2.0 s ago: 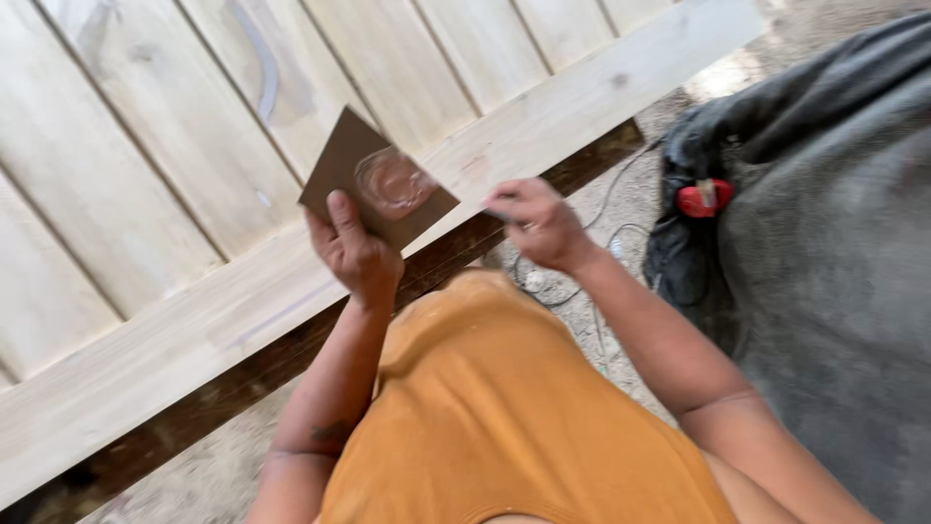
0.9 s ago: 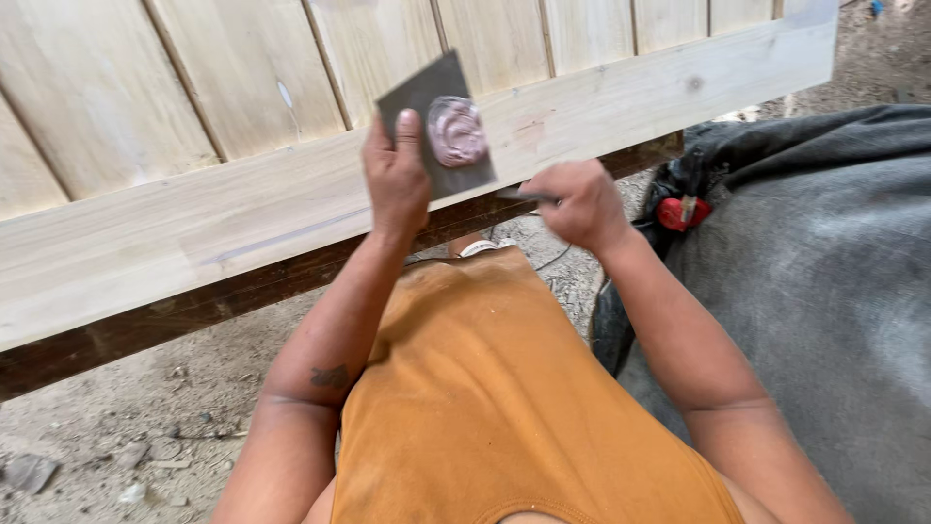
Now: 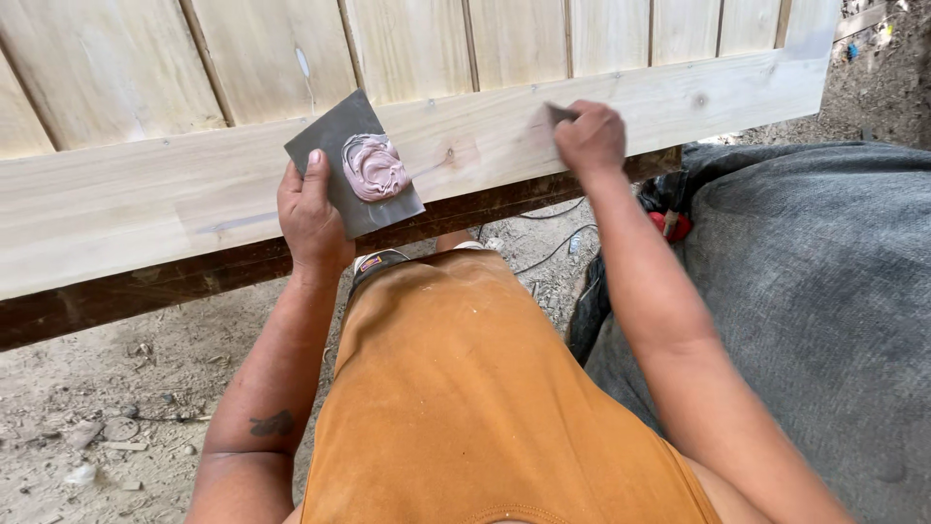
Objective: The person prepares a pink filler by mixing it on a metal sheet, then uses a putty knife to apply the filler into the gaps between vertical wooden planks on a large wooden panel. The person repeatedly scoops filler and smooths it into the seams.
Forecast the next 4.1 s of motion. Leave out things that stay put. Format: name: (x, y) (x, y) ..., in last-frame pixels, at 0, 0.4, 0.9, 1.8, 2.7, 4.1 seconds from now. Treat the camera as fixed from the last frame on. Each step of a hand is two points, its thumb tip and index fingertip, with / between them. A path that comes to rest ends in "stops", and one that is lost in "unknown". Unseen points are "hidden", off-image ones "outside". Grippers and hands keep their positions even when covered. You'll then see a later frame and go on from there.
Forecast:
square metal sheet with pink filler: (355, 164) (493, 132) (680, 97) (582, 69) (591, 66) (776, 75)
flat metal putty scraper: (561, 115) (596, 155) (763, 163) (670, 109) (596, 113) (746, 149)
left hand: (316, 151)/(330, 134) (449, 138)/(456, 112) (670, 67)/(672, 58) (563, 49)/(564, 41) (573, 41)/(575, 34) (773, 62)/(769, 36)
right hand: (572, 121)/(566, 135) (592, 173)/(602, 145) (762, 169)/(757, 154) (662, 122)/(662, 120) (613, 118)/(600, 131) (749, 152)/(743, 138)

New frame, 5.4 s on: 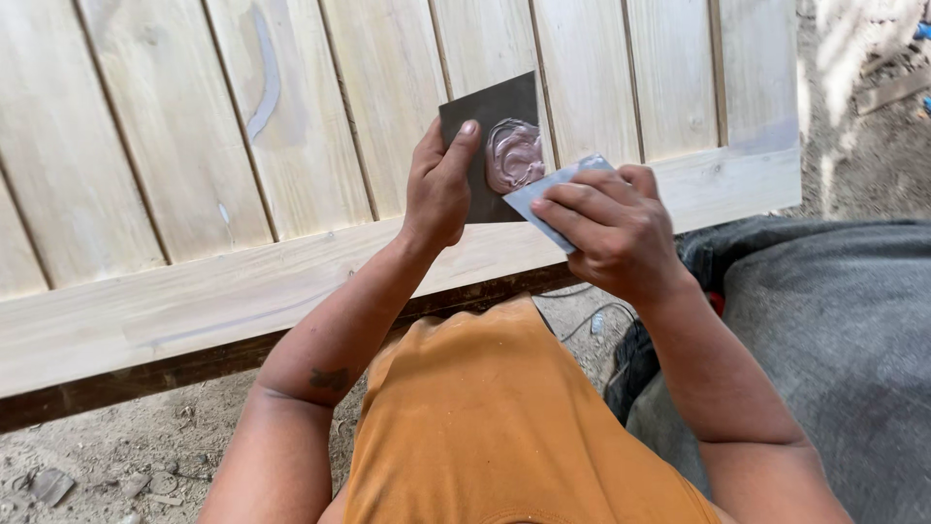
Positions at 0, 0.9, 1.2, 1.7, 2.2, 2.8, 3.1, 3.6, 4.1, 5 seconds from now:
square metal sheet with pink filler: (493, 148) (432, 89) (429, 89) (431, 87) (428, 88) (463, 57) (465, 39) (418, 122) (449, 93) (393, 72)
flat metal putty scraper: (560, 201) outside outside outside outside outside (544, 71) (585, 96) (510, 122) hidden
left hand: (466, 126)/(483, 111) (407, 86)/(413, 74) (403, 81)/(410, 71) (404, 79)/(414, 69) (399, 80)/(408, 69) (433, 60)/(430, 44) (434, 45)/(435, 29) (384, 105)/(394, 88) (419, 69)/(431, 59) (353, 52)/(387, 46)
right hand: (561, 223)/(540, 204) outside outside outside outside outside (543, 85)/(526, 56) (592, 101)/(571, 85) (514, 128)/(496, 128) outside

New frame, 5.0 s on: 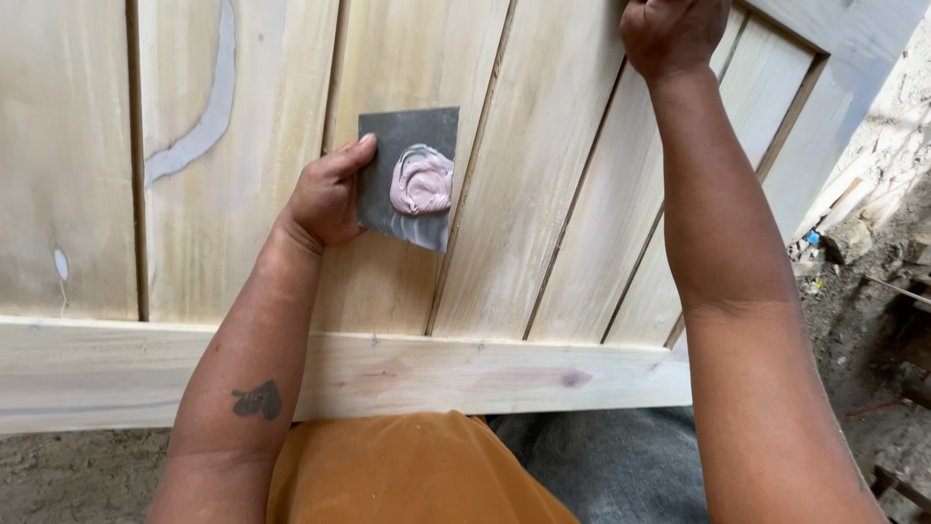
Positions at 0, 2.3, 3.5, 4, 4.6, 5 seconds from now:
square metal sheet with pink filler: (409, 175) (353, 258) (448, 346) (369, 180) (371, 180) (364, 205)
flat metal putty scraper: hidden (594, 47) (549, 456) (551, 217) (587, 8) (493, 245)
left hand: (368, 130)/(414, 136) (304, 257)/(317, 226) (412, 316)/(444, 288) (323, 160)/(351, 137) (336, 150)/(361, 136) (320, 182)/(350, 160)
right hand: (668, 10)/(653, 15) (630, 60)/(603, 52) (556, 451)/(541, 453) (566, 210)/(532, 209) (615, 10)/(593, 11) (513, 258)/(497, 238)

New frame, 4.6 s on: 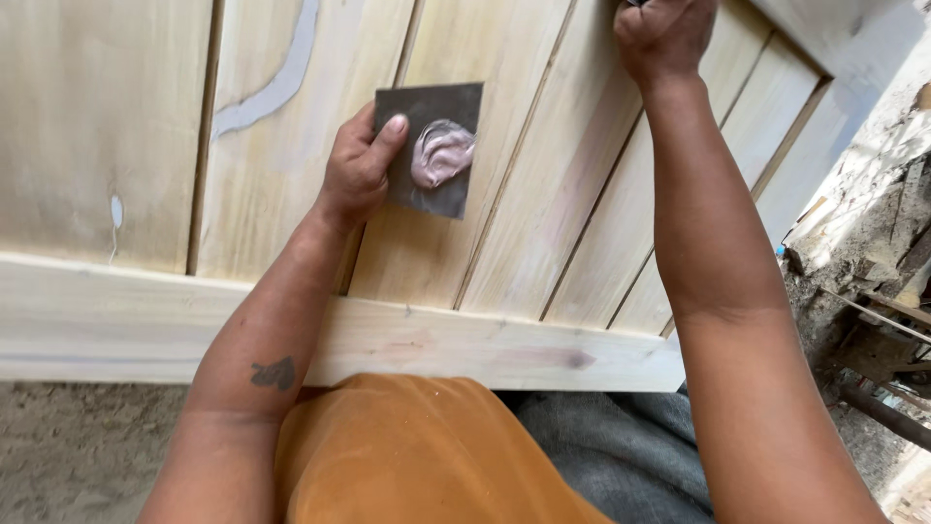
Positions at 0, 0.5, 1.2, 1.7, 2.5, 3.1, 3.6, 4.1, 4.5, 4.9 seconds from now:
square metal sheet with pink filler: (428, 148) (428, 171) (387, 264) (396, 281) (501, 397) (566, 495) (452, 360) (381, 349) (374, 324) (366, 332)
flat metal putty scraper: (636, 3) (529, 222) outside (552, 133) (578, 476) (617, 514) (617, 362) (536, 299) (563, 227) (546, 297)
left hand: (400, 115)/(421, 104) (391, 144)/(419, 126) (344, 238)/(376, 221) (347, 258)/(378, 232) (465, 406)/(478, 375) (518, 523)/(524, 496) (402, 397)/(398, 359) (341, 369)/(344, 332) (335, 343)/(339, 309) (331, 353)/(333, 314)
right hand: (662, 8)/(641, 6) (546, 235)/(533, 216) outside (581, 137)/(556, 135) (570, 475)/(591, 468) (621, 512)/(636, 523) (626, 373)/(626, 371) (542, 307)/(544, 296) (569, 239)/(574, 226) (545, 296)/(558, 303)

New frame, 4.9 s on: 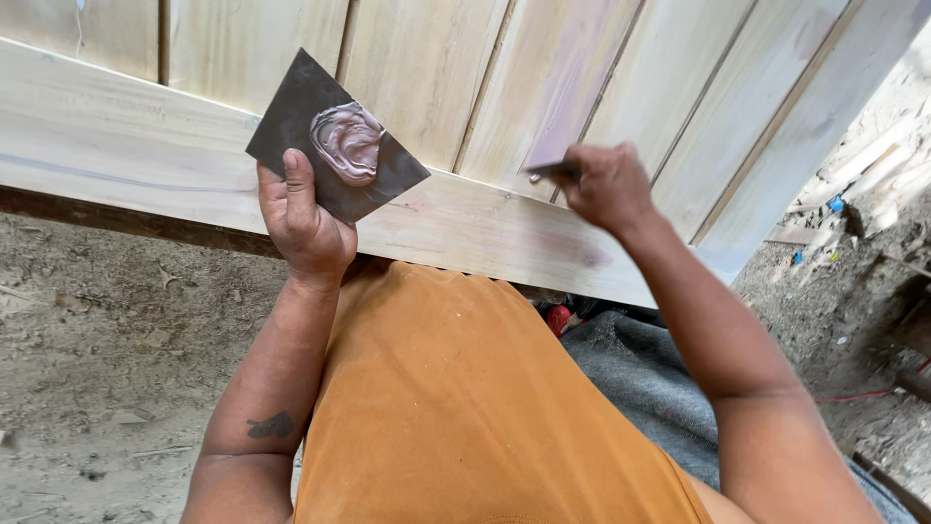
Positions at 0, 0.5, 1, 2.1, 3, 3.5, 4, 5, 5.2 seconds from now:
square metal sheet with pink filler: (335, 140) (340, 135) (485, 151) (427, 122) (518, 155) (382, 128) (287, 138) (540, 228) (532, 226)
flat metal putty scraper: (553, 170) (566, 68) (632, 49) outside (608, 211) outside outside (615, 263) (659, 272)
left hand: (293, 152)/(299, 116) (296, 145)/(302, 110) (450, 129)/(464, 101) (387, 96)/(405, 69) (473, 166)/(477, 132) (333, 134)/(329, 97) (237, 150)/(233, 107) (486, 251)/(491, 208) (485, 244)/(497, 203)
right hand: (551, 169)/(566, 178) (575, 71)/(588, 73) outside outside (597, 227)/(613, 197) outside unknown

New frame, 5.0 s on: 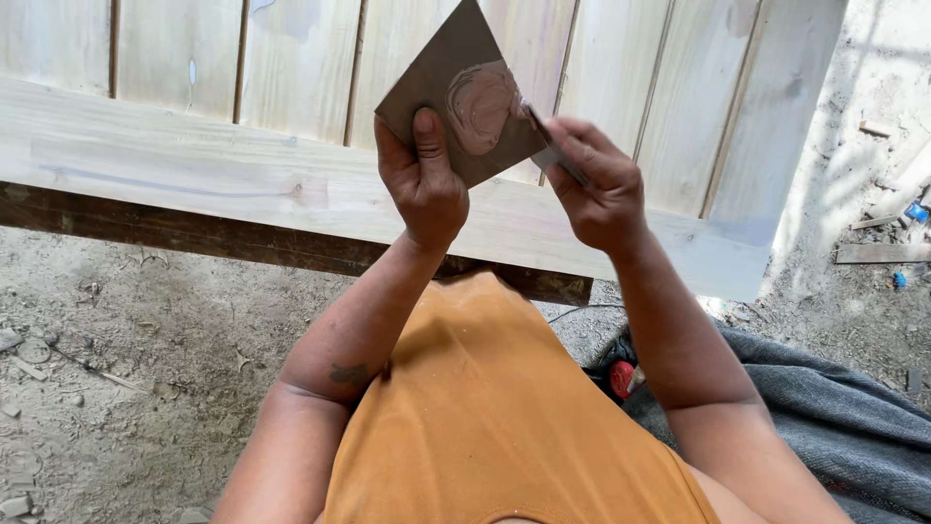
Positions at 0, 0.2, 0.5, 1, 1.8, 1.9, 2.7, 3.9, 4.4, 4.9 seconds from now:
square metal sheet with pink filler: (464, 99) (460, 103) (487, 123) (488, 141) (310, 163) (297, 157) (261, 167) (468, 139) (359, 96) (347, 137)
flat metal putty scraper: (554, 146) (615, 171) (614, 157) (586, 66) (517, 124) (526, 84) (507, 54) (509, 94) (507, 140) (525, 2)
left hand: (422, 120)/(423, 90) (422, 118)/(430, 89) (465, 138)/(468, 99) (468, 159)/(479, 125) (285, 170)/(292, 153) (270, 164)/(278, 148) (236, 175)/(245, 159) (428, 113)/(444, 99) (320, 86)/(337, 65) (312, 125)/(324, 108)
right hand: (559, 168)/(548, 136) (611, 174)/(606, 147) (605, 160)/(609, 149) (569, 65)/(575, 56) (525, 117)/(527, 124) (529, 85)/(531, 89) (511, 58)/(513, 56) (507, 21)/(475, 32) (510, 144)/(513, 147) (536, 5)/(535, 0)

